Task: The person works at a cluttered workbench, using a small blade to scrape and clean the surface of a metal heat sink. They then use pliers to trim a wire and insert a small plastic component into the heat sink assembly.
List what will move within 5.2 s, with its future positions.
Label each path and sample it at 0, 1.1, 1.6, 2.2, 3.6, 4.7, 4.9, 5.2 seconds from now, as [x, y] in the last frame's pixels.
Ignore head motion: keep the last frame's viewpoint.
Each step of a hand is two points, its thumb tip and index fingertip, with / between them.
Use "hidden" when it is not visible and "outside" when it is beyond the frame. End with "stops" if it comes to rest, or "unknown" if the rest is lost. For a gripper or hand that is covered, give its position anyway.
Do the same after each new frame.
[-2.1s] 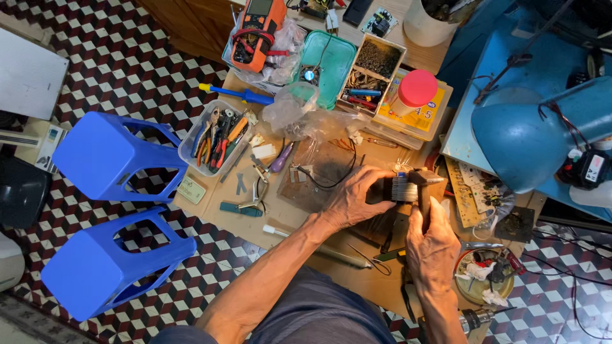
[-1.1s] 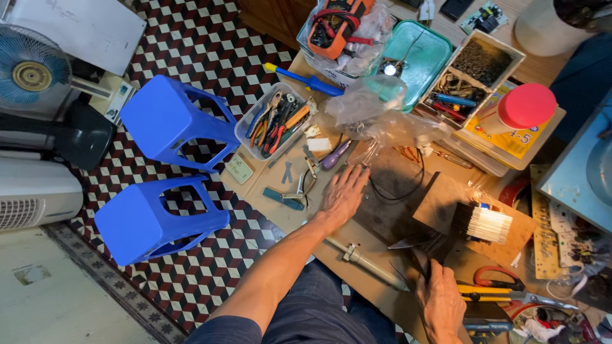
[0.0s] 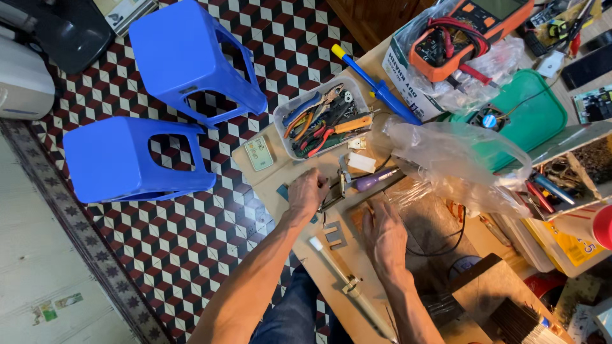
thin grey metal strip: hidden hidden hidden [321, 179] [349, 209] hidden hidden hidden
left hand: [326, 184]/[321, 180] [306, 189]/[302, 173] [302, 177]/[303, 164] [313, 185]/[311, 180] [339, 202]/[342, 198] outside [390, 303]/[386, 283] [341, 198]/[345, 187]
right hand: [368, 212]/[369, 201] [347, 193]/[350, 192] [355, 132]/[346, 137] [363, 152]/[366, 156] [377, 217]/[374, 212] outside outside outside

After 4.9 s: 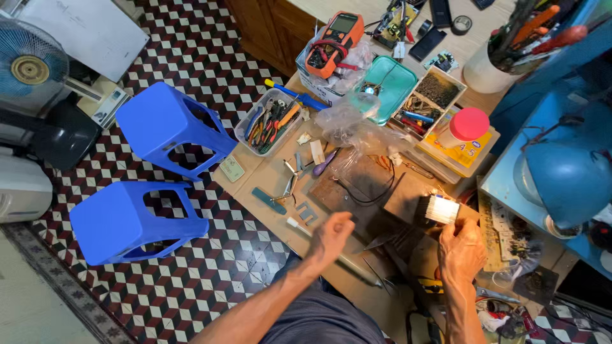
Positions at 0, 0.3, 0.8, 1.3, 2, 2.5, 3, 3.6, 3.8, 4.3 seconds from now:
thin grey metal strip: hidden hidden hidden [286, 140] [320, 197] [428, 252] [469, 223] hidden hidden hidden
left hand: [351, 224]/[347, 215] [298, 168]/[298, 159] [297, 157]/[301, 157] [286, 146]/[284, 141] [321, 191]/[320, 197] [423, 258]/[423, 256] [413, 216]/[397, 193] [453, 218]/[412, 192] [447, 212]/[418, 186] [438, 221]/[437, 189]
right hand: [454, 219]/[463, 226] [449, 235]/[461, 230] [315, 190]/[314, 195] [300, 172]/[308, 174] [357, 217]/[355, 217] [424, 270]/[422, 261] [465, 236]/[467, 233] [457, 231]/[457, 228] [456, 226]/[456, 224] [463, 229]/[471, 223]

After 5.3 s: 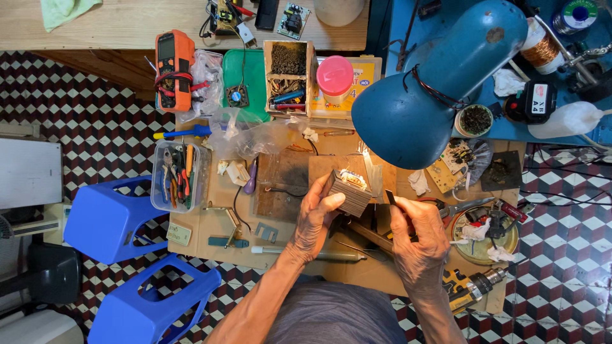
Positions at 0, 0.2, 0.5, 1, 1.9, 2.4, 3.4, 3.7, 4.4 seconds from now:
thin grey metal strip: [390, 198] [386, 197] [375, 199] [370, 201] [369, 199] [363, 195] stops
left hand: [338, 196]/[341, 173] [341, 195]/[344, 173] [355, 202]/[344, 176] [360, 207]/[344, 175] [359, 203]/[342, 169] [354, 197]/[338, 169] [357, 198]/[337, 168] stops
right hand: [395, 210]/[398, 198] [392, 211]/[393, 197] [382, 212]/[384, 199] [378, 214]/[381, 203] [375, 208]/[376, 198] [369, 202]/[369, 191] [368, 206]/[369, 196] [366, 206]/[367, 195] [363, 201]/[363, 192]

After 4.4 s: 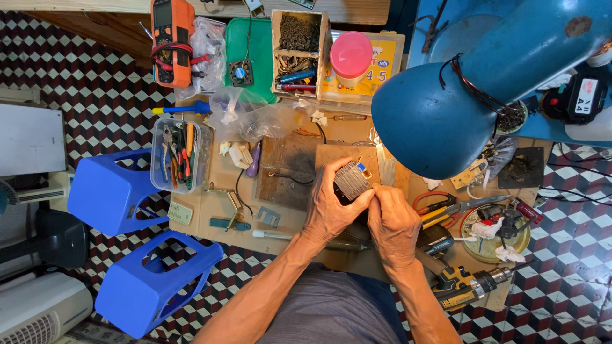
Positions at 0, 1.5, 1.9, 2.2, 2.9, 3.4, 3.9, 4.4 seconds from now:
thin grey metal strip: hidden [391, 169] [405, 169] [409, 173] [375, 197] [371, 204] [375, 199] [372, 197]
left hand: [370, 193]/[348, 159] [370, 192]/[350, 158] [367, 189]/[351, 160] [366, 190]/[350, 158] [359, 198]/[341, 158] [358, 210]/[360, 207] [348, 195]/[343, 190] [357, 204]/[349, 199]
right hand: [374, 195]/[375, 185] [391, 178]/[410, 176] [405, 176]/[410, 174] [408, 183]/[411, 183] [376, 207]/[381, 204] [368, 216]/[366, 209] [377, 210]/[382, 205] [375, 206]/[381, 205]

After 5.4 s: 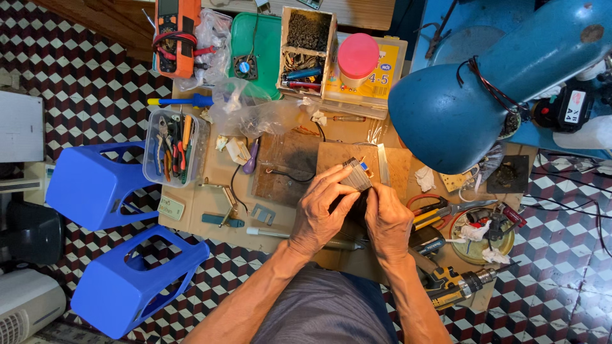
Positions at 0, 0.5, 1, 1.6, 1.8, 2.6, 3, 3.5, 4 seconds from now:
thin grey metal strip: [370, 184] [377, 199] [406, 189] [380, 188] [377, 186] [375, 184] [373, 183] [371, 182] [368, 182]
left hand: [356, 196]/[351, 190] [371, 207]/[367, 200] [376, 185]/[354, 143] [370, 183]/[359, 149] [371, 188]/[357, 147] stops
right hand: [372, 190]/[374, 186] [368, 223]/[370, 206] [406, 200]/[405, 191] [387, 193]/[393, 186] [383, 194]/[390, 187] [381, 192]/[389, 188] [374, 191]/[380, 188] stops

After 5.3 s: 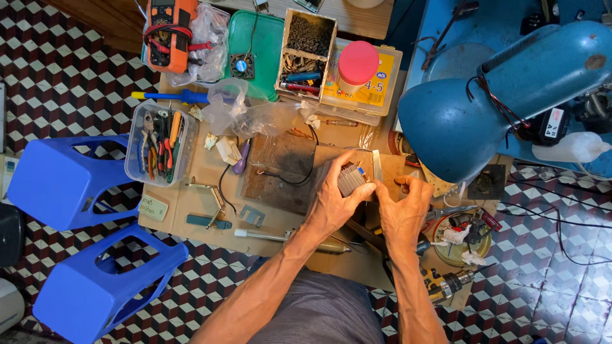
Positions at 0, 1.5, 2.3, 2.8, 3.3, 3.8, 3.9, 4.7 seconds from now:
thin grey metal strip: [404, 188] [362, 206] [391, 203] [375, 195] [372, 194] [371, 191] [370, 192] [366, 190]
left hand: [371, 186]/[350, 152] [366, 217]/[372, 211] [342, 198]/[349, 200] [338, 186]/[339, 184] [346, 195]/[331, 178] stops
right hand: [376, 184]/[401, 179] [363, 226]/[360, 220] [392, 215]/[392, 206] [382, 206]/[387, 204] [378, 205]/[383, 201] [378, 201]/[383, 198] [377, 201]/[382, 198] [369, 196]/[375, 195]

